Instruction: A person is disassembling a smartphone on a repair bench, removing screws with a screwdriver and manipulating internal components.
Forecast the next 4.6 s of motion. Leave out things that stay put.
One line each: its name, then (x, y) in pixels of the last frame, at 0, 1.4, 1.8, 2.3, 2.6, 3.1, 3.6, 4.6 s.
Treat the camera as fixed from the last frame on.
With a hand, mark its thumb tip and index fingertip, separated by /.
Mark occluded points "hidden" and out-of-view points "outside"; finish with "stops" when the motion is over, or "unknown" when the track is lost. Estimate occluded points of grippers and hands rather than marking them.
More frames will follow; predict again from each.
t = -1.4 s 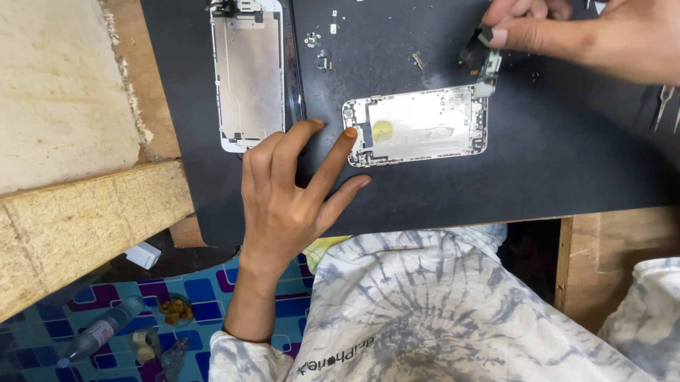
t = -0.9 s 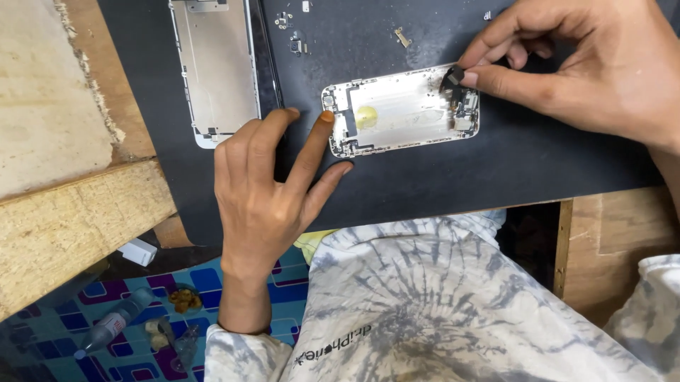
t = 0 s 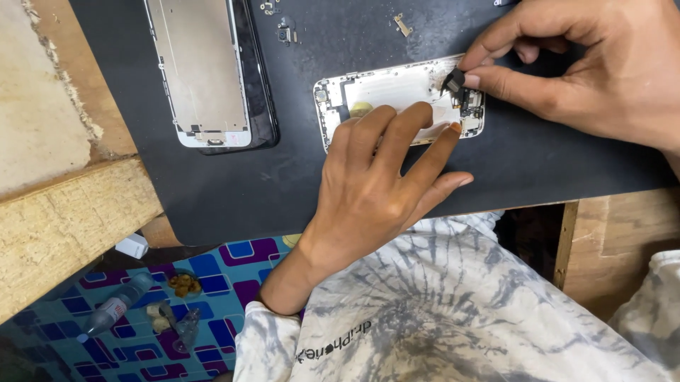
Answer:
left hand: (470, 165)/(451, 125) (480, 169)/(457, 105) (482, 172)/(456, 109) (480, 171)/(457, 107) (481, 172)/(458, 107) (482, 178)/(457, 104) (484, 179)/(458, 104) (485, 186)/(456, 103)
right hand: (477, 78)/(477, 62) (497, 113)/(492, 92) (490, 109)/(489, 92) (502, 124)/(492, 120) (501, 119)/(492, 115) (496, 115)/(489, 114) (490, 109)/(487, 102) (479, 97)/(483, 71)

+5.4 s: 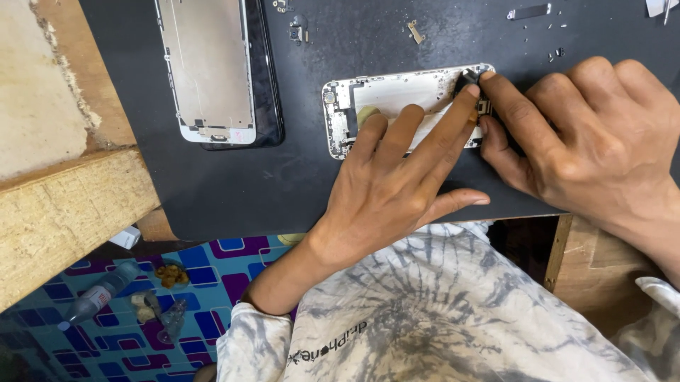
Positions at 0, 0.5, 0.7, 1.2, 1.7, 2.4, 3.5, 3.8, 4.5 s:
right hand: (489, 97)/(495, 63) (493, 96)/(486, 77) (492, 95)/(481, 74) (496, 94)/(469, 78) (488, 93)/(465, 77) (495, 97)/(478, 74) (503, 127)/(494, 125) (500, 128)/(490, 133) (501, 129)/(502, 135)

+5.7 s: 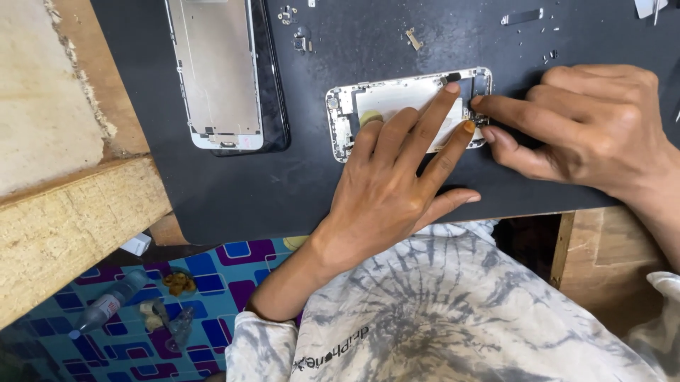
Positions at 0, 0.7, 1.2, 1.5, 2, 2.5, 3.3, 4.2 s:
right hand: (491, 114)/(488, 102) (488, 105)/(489, 88) (489, 105)/(491, 83) (487, 100)/(493, 79) (490, 102)/(472, 79) (483, 107)/(465, 80) (487, 100)/(478, 80) (495, 96)/(491, 82)

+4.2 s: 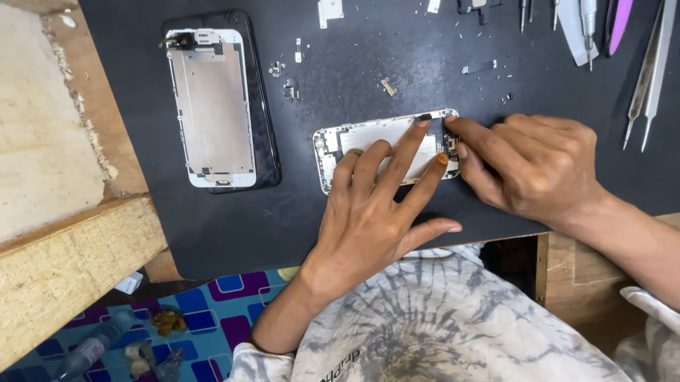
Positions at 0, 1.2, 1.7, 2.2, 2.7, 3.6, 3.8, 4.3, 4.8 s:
left hand: (463, 221)/(439, 153) (466, 225)/(440, 158) (466, 223)/(440, 158) (465, 219)/(438, 155) (467, 221)/(436, 149) (469, 227)/(428, 132) (470, 226)/(429, 132) (468, 226)/(431, 132) (469, 224)/(437, 139)
right hand: (465, 132)/(460, 120) (460, 136)/(458, 122) (460, 137)/(460, 123) (467, 135)/(458, 124) (469, 130)/(459, 124) (465, 130)/(453, 119) (466, 133)/(455, 122) (471, 135)/(459, 131) (471, 159)/(457, 164)

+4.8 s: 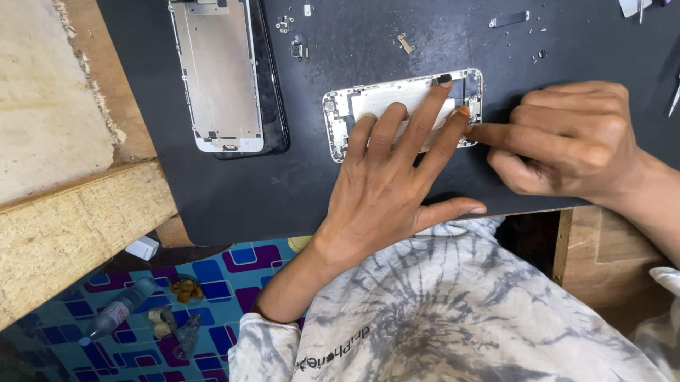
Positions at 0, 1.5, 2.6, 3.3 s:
right hand: (496, 131)/(479, 136) (573, 40)/(577, 27) (558, 69)/(566, 50) (497, 127)/(497, 112)

